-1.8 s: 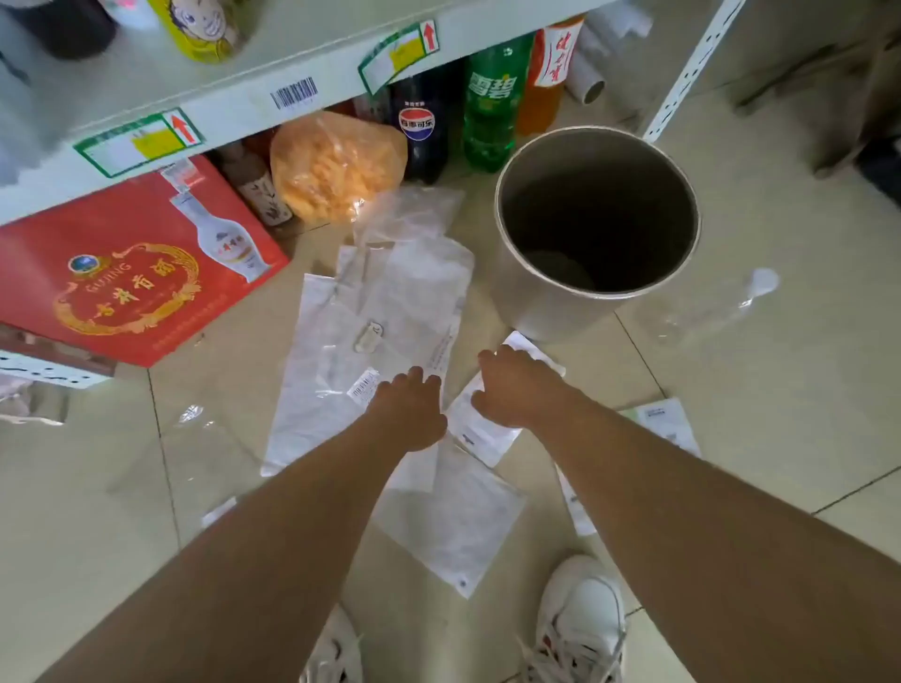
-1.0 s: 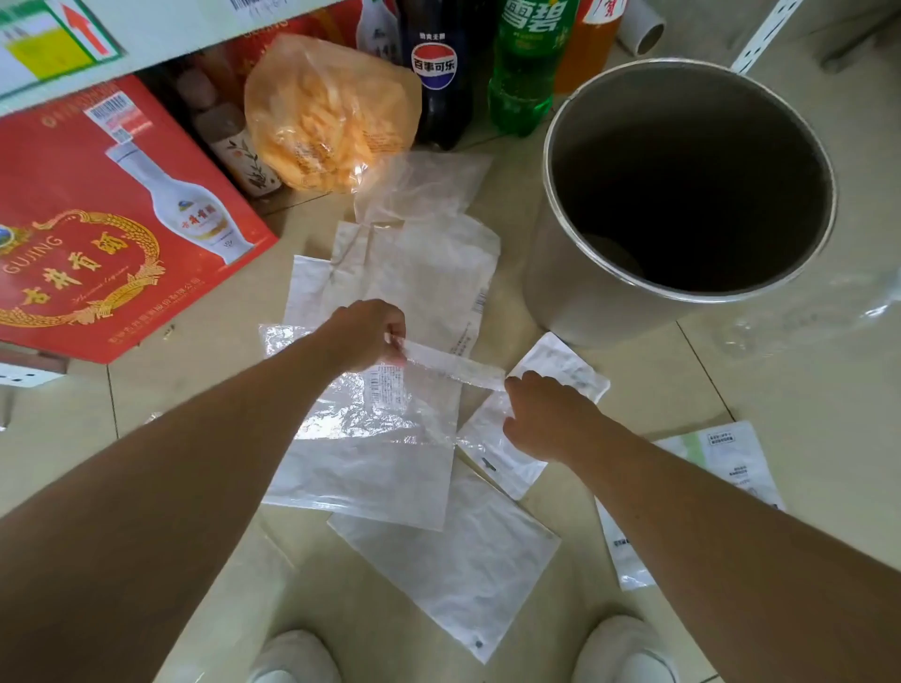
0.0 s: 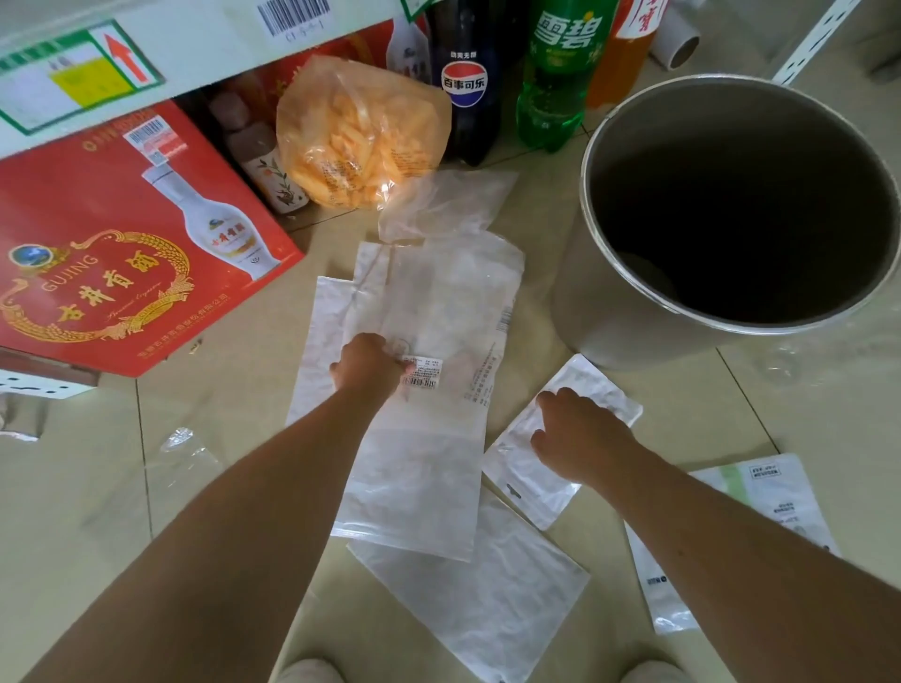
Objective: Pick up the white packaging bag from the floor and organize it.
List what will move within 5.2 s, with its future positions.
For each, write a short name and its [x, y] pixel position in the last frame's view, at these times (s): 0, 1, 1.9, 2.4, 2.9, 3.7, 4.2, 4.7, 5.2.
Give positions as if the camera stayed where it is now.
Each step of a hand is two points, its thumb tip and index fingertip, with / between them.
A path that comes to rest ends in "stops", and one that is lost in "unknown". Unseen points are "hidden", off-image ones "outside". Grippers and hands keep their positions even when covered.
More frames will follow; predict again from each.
translucent bag bundle with barcode label: [436, 324] [435, 324] [355, 495] [229, 447] [267, 425] [176, 341] outside outside outside
large white packaging bag: [405, 465] [405, 465] [405, 465] [405, 465] [399, 442] [271, 322] [176, 347] [78, 386] [101, 389]
small white pouch: [556, 444] [535, 440] [416, 373] hidden hidden hidden hidden hidden hidden
clear bag with white sticker: [158, 482] [158, 482] [158, 482] [158, 482] [158, 482] [158, 482] [158, 482] [158, 482] [199, 612]
left hand: [414, 365]/[389, 358] [401, 383]/[381, 369] [353, 559]/[372, 473] [224, 467]/[249, 431] [260, 427]/[261, 419] [237, 396]/[240, 409] [80, 400]/[84, 430] outside outside
right hand: [540, 421]/[544, 408] [562, 423]/[559, 409] [433, 486]/[387, 425] [406, 378]/[411, 412] [449, 463]/[503, 442] [239, 378]/[234, 402] [179, 400]/[133, 429] [229, 606]/[298, 520] [300, 568]/[307, 552]

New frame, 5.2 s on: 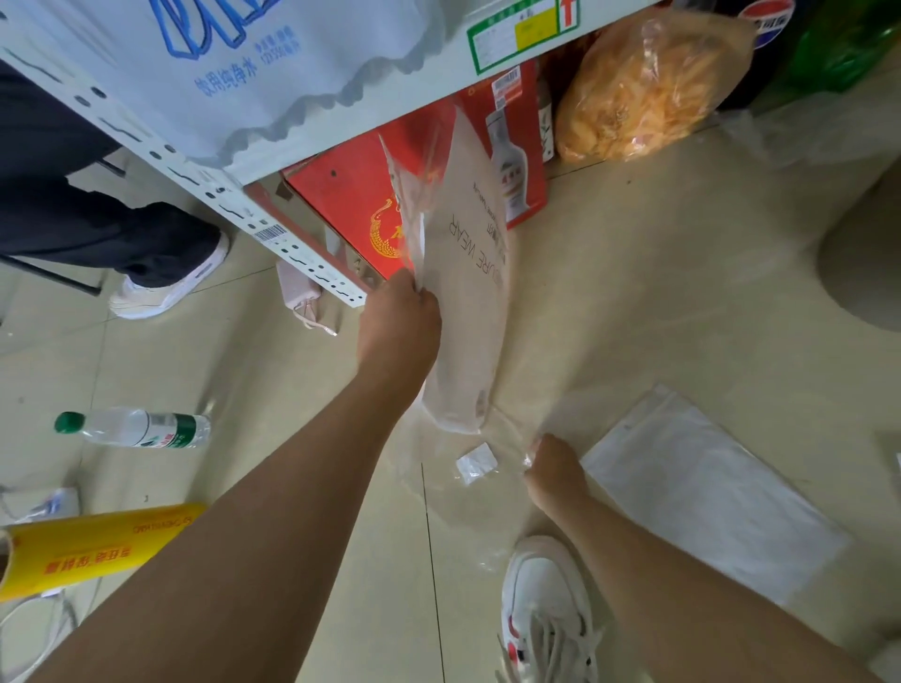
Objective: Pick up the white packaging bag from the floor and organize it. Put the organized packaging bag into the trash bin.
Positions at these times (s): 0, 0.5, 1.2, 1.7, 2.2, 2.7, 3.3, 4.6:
translucent bag bundle with barcode label: [420, 225] [509, 231] [683, 239] [618, 269] [643, 276] [761, 222] [840, 352] [745, 343]
large white packaging bag: [465, 275] [527, 249] [711, 264] [637, 291] [662, 297] [817, 200] hidden hidden
frosted white zip bag: [711, 493] [711, 493] [711, 493] [711, 493] [750, 411] [771, 358] outside [772, 427]
clear bag with white sticker: [472, 472] [535, 375] hidden hidden hidden hidden hidden hidden
white bag with green print: outside outside outside outside outside outside outside [795, 329]
left hand: [411, 294]/[415, 311] [471, 275]/[479, 291] [637, 253]/[625, 266] [586, 263]/[575, 265] [608, 264]/[601, 272] [745, 205]/[708, 266] [832, 298]/[789, 306] [725, 293]/[697, 307]
right hand: [539, 463]/[540, 454] [592, 353]/[580, 353] [654, 312]/[628, 310] [709, 464]/[765, 430] [742, 408]/[740, 408] [693, 273]/[680, 241] outside [797, 369]/[760, 364]

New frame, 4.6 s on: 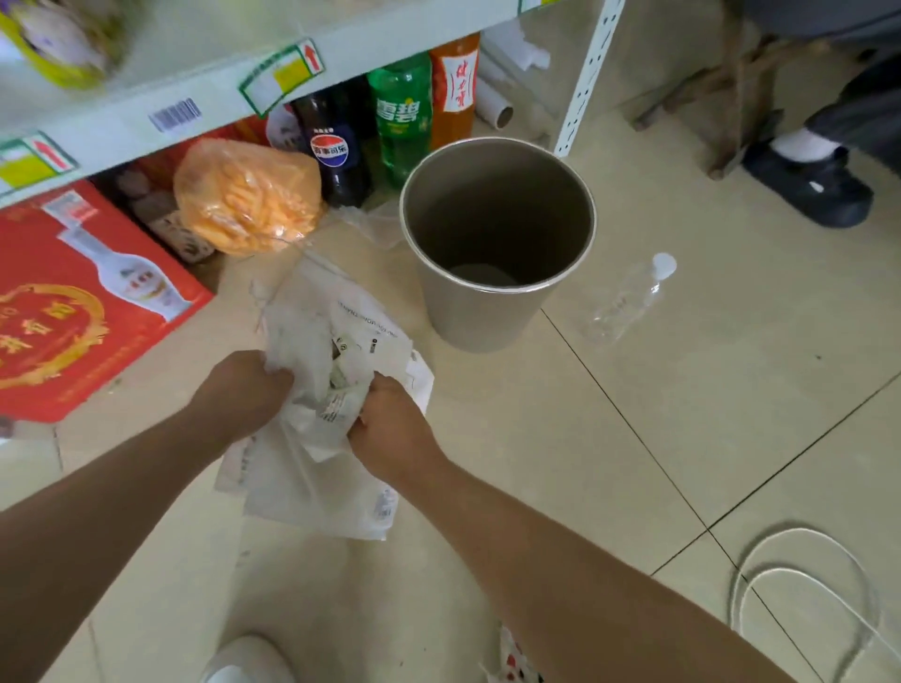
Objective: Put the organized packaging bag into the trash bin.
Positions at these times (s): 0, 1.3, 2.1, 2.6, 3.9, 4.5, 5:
translucent bag bundle with barcode label: [321, 401] [298, 373] [303, 373] [311, 368] [304, 376] [507, 450] [558, 473]
white bag with green print: [359, 380] [363, 390] [368, 401] [374, 396] hidden [530, 514] [558, 515]
thin crumpled plastic bag: [369, 225] [393, 223] [331, 295] [335, 311] hidden hidden hidden
left hand: [286, 368]/[281, 381] [253, 367]/[246, 374] [254, 367]/[249, 369] [255, 370]/[250, 372] [263, 394]/[270, 394] [476, 436]/[463, 435] [512, 442]/[510, 453]
right hand: [355, 413]/[347, 413] [375, 278]/[385, 262] [344, 431]/[379, 405] [325, 428]/[367, 410] [267, 481]/[275, 447] [646, 308]/[660, 266] [645, 301]/[672, 244]

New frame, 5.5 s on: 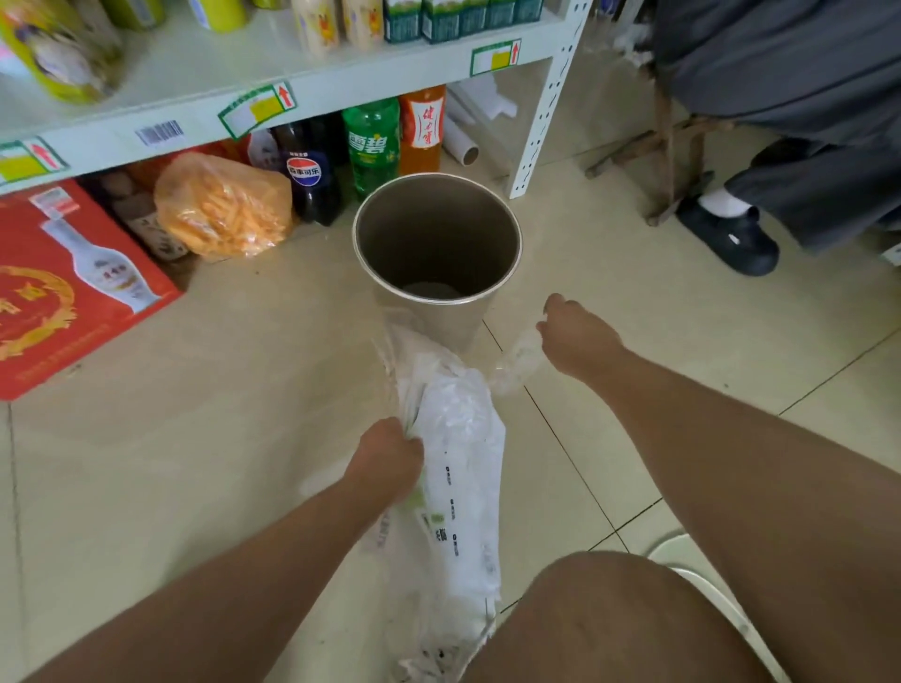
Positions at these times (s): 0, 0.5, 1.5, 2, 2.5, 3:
translucent bag bundle with barcode label: [448, 472] [317, 388] [246, 295] [213, 235] [283, 300] [353, 302]
clear bottle with white cap: [521, 359] [366, 423] [308, 332] [288, 306] hidden hidden
gray round trash bin: [436, 258] [436, 258] [438, 260] [404, 313] [368, 363] [371, 411]
left hand: [411, 432]/[405, 439] [278, 410]/[276, 420] [271, 392]/[209, 352] [233, 375]/[165, 325] [264, 379]/[272, 295] [347, 380]/[373, 334]
right hand: [548, 326]/[555, 317] [346, 362]/[368, 374] [434, 321]/[430, 300] [388, 368]/[376, 370] [309, 432]/[357, 434] [503, 266]/[496, 250]

